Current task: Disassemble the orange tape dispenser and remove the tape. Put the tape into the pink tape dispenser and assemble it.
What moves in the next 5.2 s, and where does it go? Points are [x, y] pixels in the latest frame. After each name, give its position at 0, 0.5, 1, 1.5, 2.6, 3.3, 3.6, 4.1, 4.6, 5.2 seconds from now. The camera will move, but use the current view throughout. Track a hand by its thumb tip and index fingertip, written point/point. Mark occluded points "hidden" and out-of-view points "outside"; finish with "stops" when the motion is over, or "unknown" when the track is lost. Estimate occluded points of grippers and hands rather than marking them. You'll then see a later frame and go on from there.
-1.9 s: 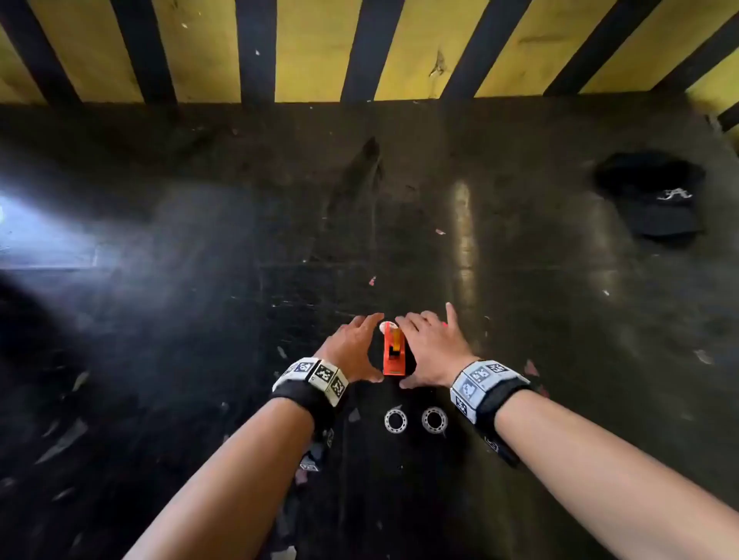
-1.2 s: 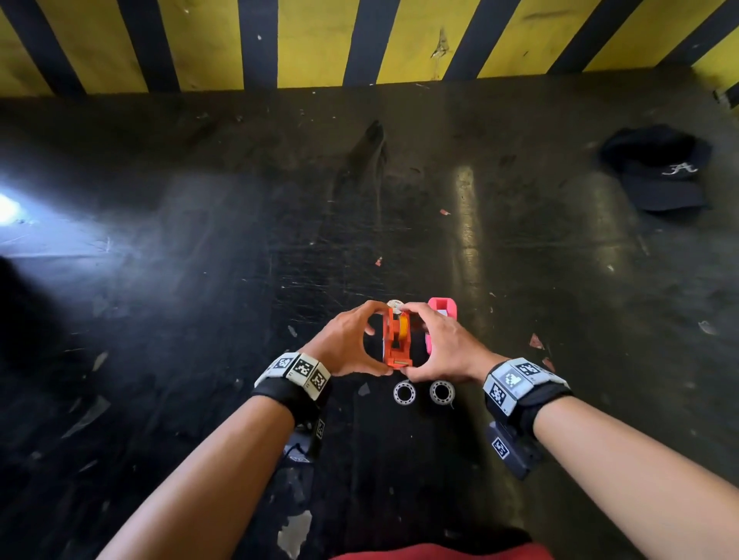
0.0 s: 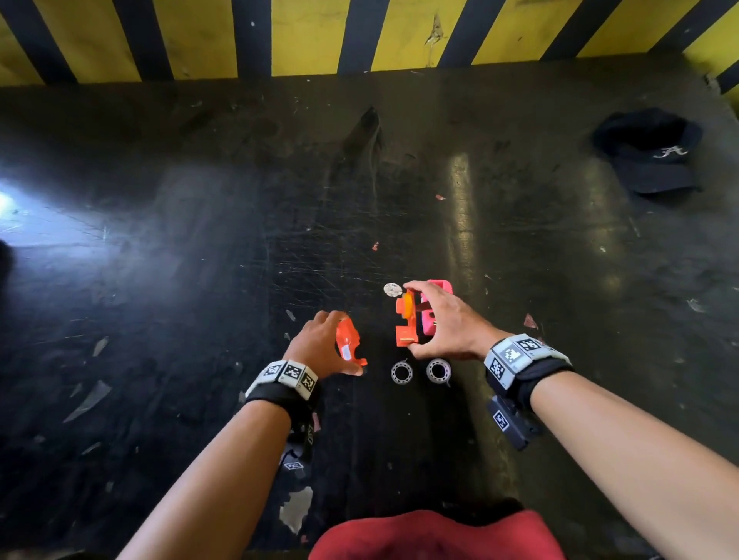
orange tape dispenser main body: [408, 321] [401, 324] [425, 324] [426, 326] [417, 326] [415, 322] [422, 322] [420, 320] [411, 318] [412, 319]
orange tape dispenser side half: [348, 342] [353, 356] [353, 356] [353, 356] [353, 356] [390, 305] [412, 315] stops
yellow tape roll: [408, 305] [402, 300] [374, 375] hidden [377, 387] stops
clear tape roll: [402, 373] [402, 373] [402, 373] [405, 370] [416, 310] [413, 305] [418, 303] [417, 300] [409, 301] [411, 300]
left hand: [363, 372]/[346, 318] [407, 304]/[402, 299] [382, 388]/[376, 358] [419, 374]/[392, 354] [376, 325]/[367, 290] [386, 336]/[379, 285] [399, 348]/[401, 286] [395, 346]/[401, 283] [395, 349]/[402, 288] [406, 298]/[401, 272]
right hand: [409, 349]/[407, 286] [400, 348]/[400, 284] [422, 352]/[427, 290] [423, 355]/[430, 291] [417, 353]/[418, 300] [416, 348]/[413, 295] [422, 347]/[421, 293] [419, 343]/[420, 291] [406, 345]/[410, 289] [411, 350]/[413, 286]

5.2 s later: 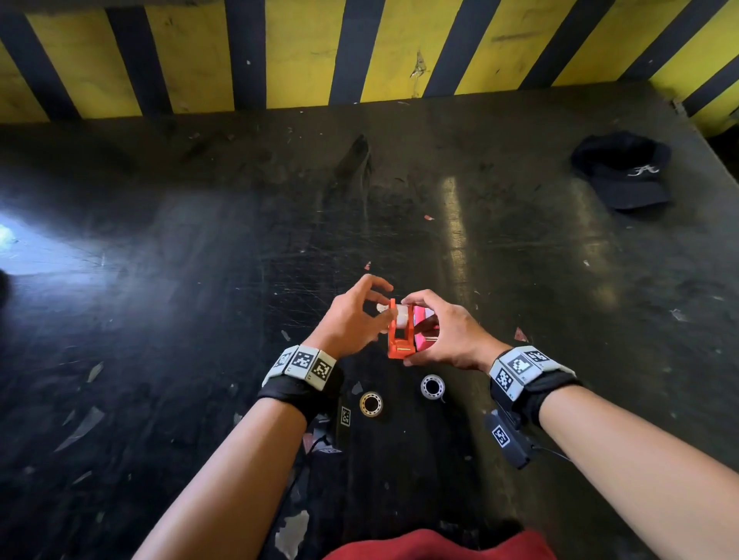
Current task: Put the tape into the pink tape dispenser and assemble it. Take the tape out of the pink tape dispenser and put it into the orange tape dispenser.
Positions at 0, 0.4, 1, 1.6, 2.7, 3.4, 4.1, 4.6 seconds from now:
orange tape dispenser main body: [403, 335] [404, 337] [407, 341] [403, 337] [407, 337] [398, 330] [391, 322] [391, 322]
orange tape dispenser side half: [391, 330] [393, 336] [396, 340] [392, 333] [397, 335] [387, 326] [386, 312] [386, 312]
left hand: [396, 314]/[391, 290] [402, 310]/[400, 305] [403, 338]/[404, 337] [396, 356]/[399, 352] [409, 363]/[405, 314] [396, 358]/[393, 287] [389, 357]/[384, 289] [419, 332]/[418, 301]
right hand: [403, 365]/[403, 303] [405, 369]/[406, 303] [408, 367]/[405, 310] [403, 366]/[402, 313] [411, 372]/[406, 314] [429, 344]/[416, 292] [428, 355]/[425, 294] [420, 356]/[424, 291]

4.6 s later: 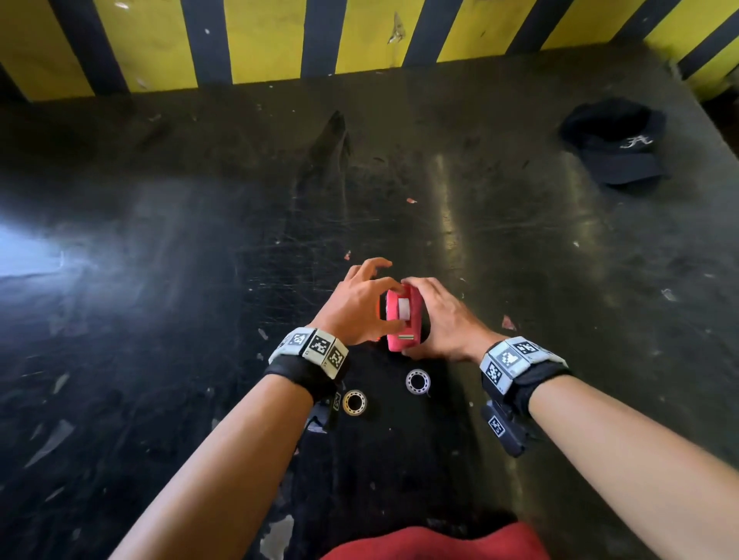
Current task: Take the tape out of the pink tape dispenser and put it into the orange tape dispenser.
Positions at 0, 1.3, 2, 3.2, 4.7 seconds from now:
clear tape roll: [418, 382] [418, 382] [418, 382] [403, 323] [392, 302]
clear tape roll: [404, 308] [377, 300] [374, 355] [385, 394] [385, 394]
small translucent tape spool: [404, 309] [387, 300] [406, 320] [416, 322] [396, 304]
left hand: [400, 328]/[399, 294] [375, 317]/[373, 291] [378, 367]/[373, 348] [395, 341]/[396, 314] [389, 320]/[389, 294]
right hand: [402, 353]/[405, 283] [389, 303]/[389, 298] [409, 323]/[414, 323] [421, 324]/[422, 325] [418, 345]/[418, 274]

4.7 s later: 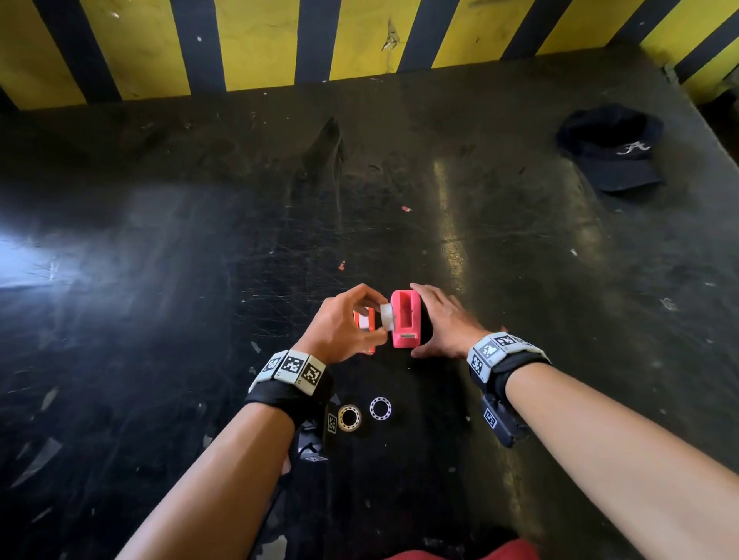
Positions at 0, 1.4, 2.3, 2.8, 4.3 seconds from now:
pink tape dispenser: [405, 319] [392, 323] [393, 322] [392, 327] [376, 338]
left hand: [383, 335]/[383, 307] [390, 318]/[388, 309] [388, 354]/[389, 348] [385, 335]/[385, 330] [382, 321]/[380, 313]
right hand: [413, 358]/[414, 285] [398, 357]/[394, 294] [395, 357]/[397, 306] [395, 361]/[399, 302] [382, 369]/[394, 322]

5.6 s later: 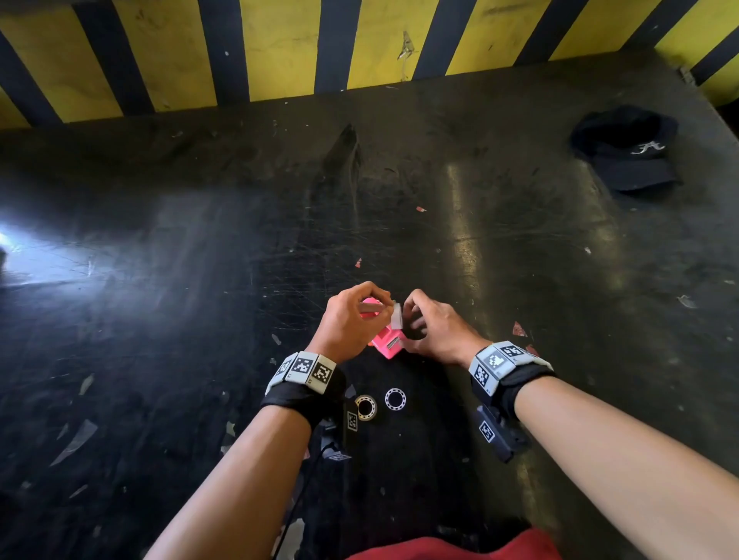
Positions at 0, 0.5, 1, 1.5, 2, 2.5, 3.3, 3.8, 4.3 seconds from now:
pink tape dispenser: [383, 330] [383, 330] [383, 330] [383, 330] [383, 330] [383, 330] [374, 326] [396, 321] [424, 324]
clear tape roll: [396, 316] [401, 313] [381, 319] [383, 322] [385, 321] [381, 321] [369, 322] [392, 311] [421, 312]
small translucent tape spool: [396, 318] [401, 315] [381, 321] hidden hidden hidden hidden hidden hidden
left hand: [388, 311]/[386, 305] [391, 309]/[392, 304] [371, 327]/[369, 321] [380, 324]/[377, 319] [382, 328]/[380, 322] [376, 324]/[373, 321] [369, 327]/[365, 323] [388, 316]/[387, 314] [414, 337]/[417, 333]
right hand: [400, 344]/[406, 317] [391, 327]/[411, 318] [373, 331]/[389, 321] [381, 333]/[387, 328] [374, 330]/[386, 321] [378, 325]/[382, 321] [387, 359]/[365, 292] [398, 360]/[386, 295] [417, 361]/[419, 294]

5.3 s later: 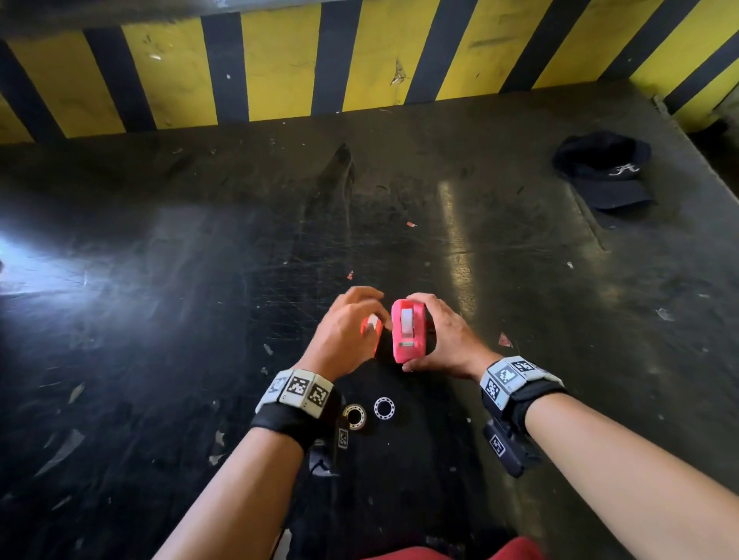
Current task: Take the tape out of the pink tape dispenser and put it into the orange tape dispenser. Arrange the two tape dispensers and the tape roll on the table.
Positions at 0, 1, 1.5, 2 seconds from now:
left hand: [372, 330]/[392, 324] [382, 358]/[366, 307] [365, 371]/[349, 320] [354, 425]/[353, 398]
right hand: [404, 369]/[409, 299] [410, 365]/[414, 302] [399, 365]/[405, 313] [381, 413]/[372, 392]

